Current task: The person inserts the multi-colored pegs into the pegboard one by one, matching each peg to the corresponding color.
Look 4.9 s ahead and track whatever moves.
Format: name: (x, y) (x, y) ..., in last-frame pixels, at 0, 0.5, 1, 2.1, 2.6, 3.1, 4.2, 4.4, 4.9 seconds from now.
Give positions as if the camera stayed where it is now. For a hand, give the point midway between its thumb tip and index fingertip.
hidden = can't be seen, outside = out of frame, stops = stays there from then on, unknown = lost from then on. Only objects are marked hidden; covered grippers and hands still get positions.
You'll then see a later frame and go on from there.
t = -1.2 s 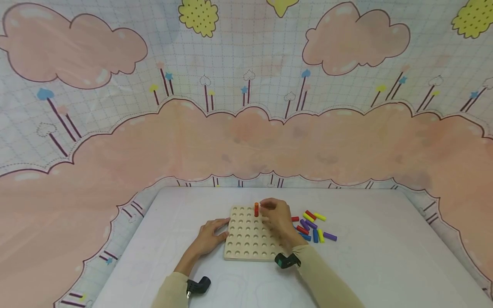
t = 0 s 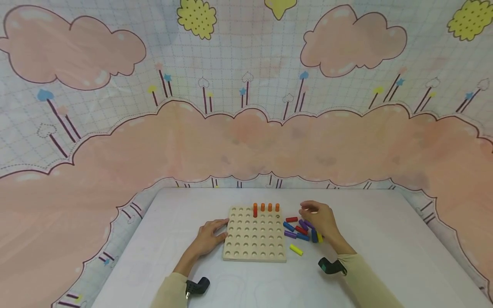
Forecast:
red peg: (309, 216) (309, 216) (308, 214) (309, 210) (304, 203) (293, 200) (269, 206) (266, 208) (264, 210)
right hand: (296, 207) (303, 212) (304, 214) (303, 211) (298, 204) (287, 201) (262, 208) (260, 209) (259, 212)

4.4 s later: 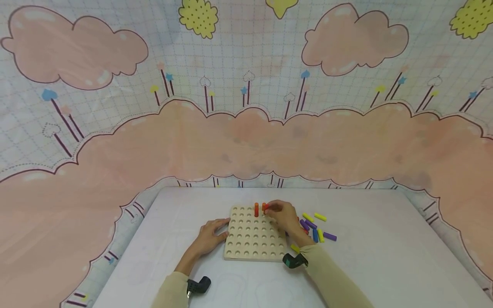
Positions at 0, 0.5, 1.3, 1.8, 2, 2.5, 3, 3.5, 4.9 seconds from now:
red peg: (302, 230) (302, 230) (302, 230) (302, 230) (302, 230) (302, 230) (302, 230) (300, 227) (302, 214)
right hand: (261, 209) (259, 211) (260, 211) (269, 203) (274, 202) (288, 209) (294, 219) (295, 225) (294, 215)

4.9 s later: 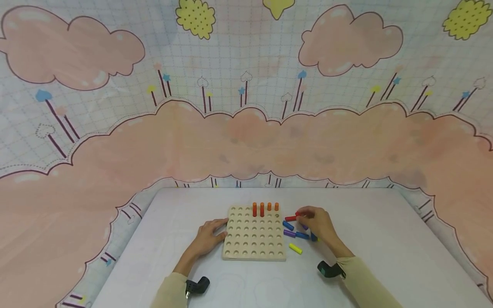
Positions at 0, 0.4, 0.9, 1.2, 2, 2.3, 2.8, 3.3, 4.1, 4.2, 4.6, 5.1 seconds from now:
red peg: (300, 214) (296, 210) (288, 206) (281, 206) (271, 208) (271, 210) stops
right hand: (292, 215) (288, 211) (280, 207) (274, 207) (266, 211) (266, 211) (264, 211) (267, 209) (283, 205) (287, 205) (296, 207) (293, 213)

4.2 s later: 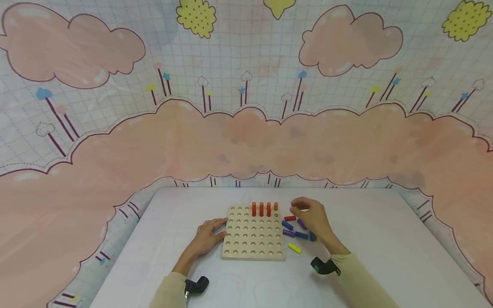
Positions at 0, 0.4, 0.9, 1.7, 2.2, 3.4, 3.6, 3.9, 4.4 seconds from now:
red peg: (290, 218) (290, 218) (290, 218) (290, 217) (292, 217) (284, 209) (281, 210) (278, 210) (276, 211)
right hand: (286, 205) (296, 208) (292, 214) (290, 217) (291, 215) (280, 206) (276, 208) (274, 209) (271, 210)

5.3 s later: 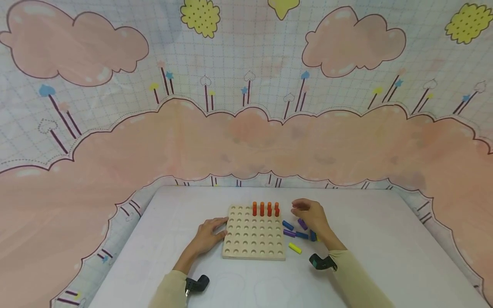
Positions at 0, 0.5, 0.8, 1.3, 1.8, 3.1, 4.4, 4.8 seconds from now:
purple peg: hidden (327, 235) (327, 235) (327, 235) (326, 234) (303, 218) (264, 213) (258, 213)
right hand: (288, 207) (307, 214) (316, 219) (323, 229) (320, 234) (296, 220) (257, 215) (252, 216)

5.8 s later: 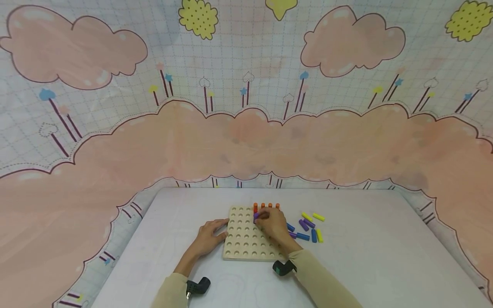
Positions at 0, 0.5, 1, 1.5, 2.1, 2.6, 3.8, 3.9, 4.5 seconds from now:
purple peg: (310, 223) (310, 223) (310, 223) (310, 223) (310, 223) (309, 224) (310, 221) (309, 220) (293, 217)
right hand: (251, 219) (255, 218) (277, 215) (297, 219) (310, 224) (308, 226) (306, 214) (305, 214) (289, 214)

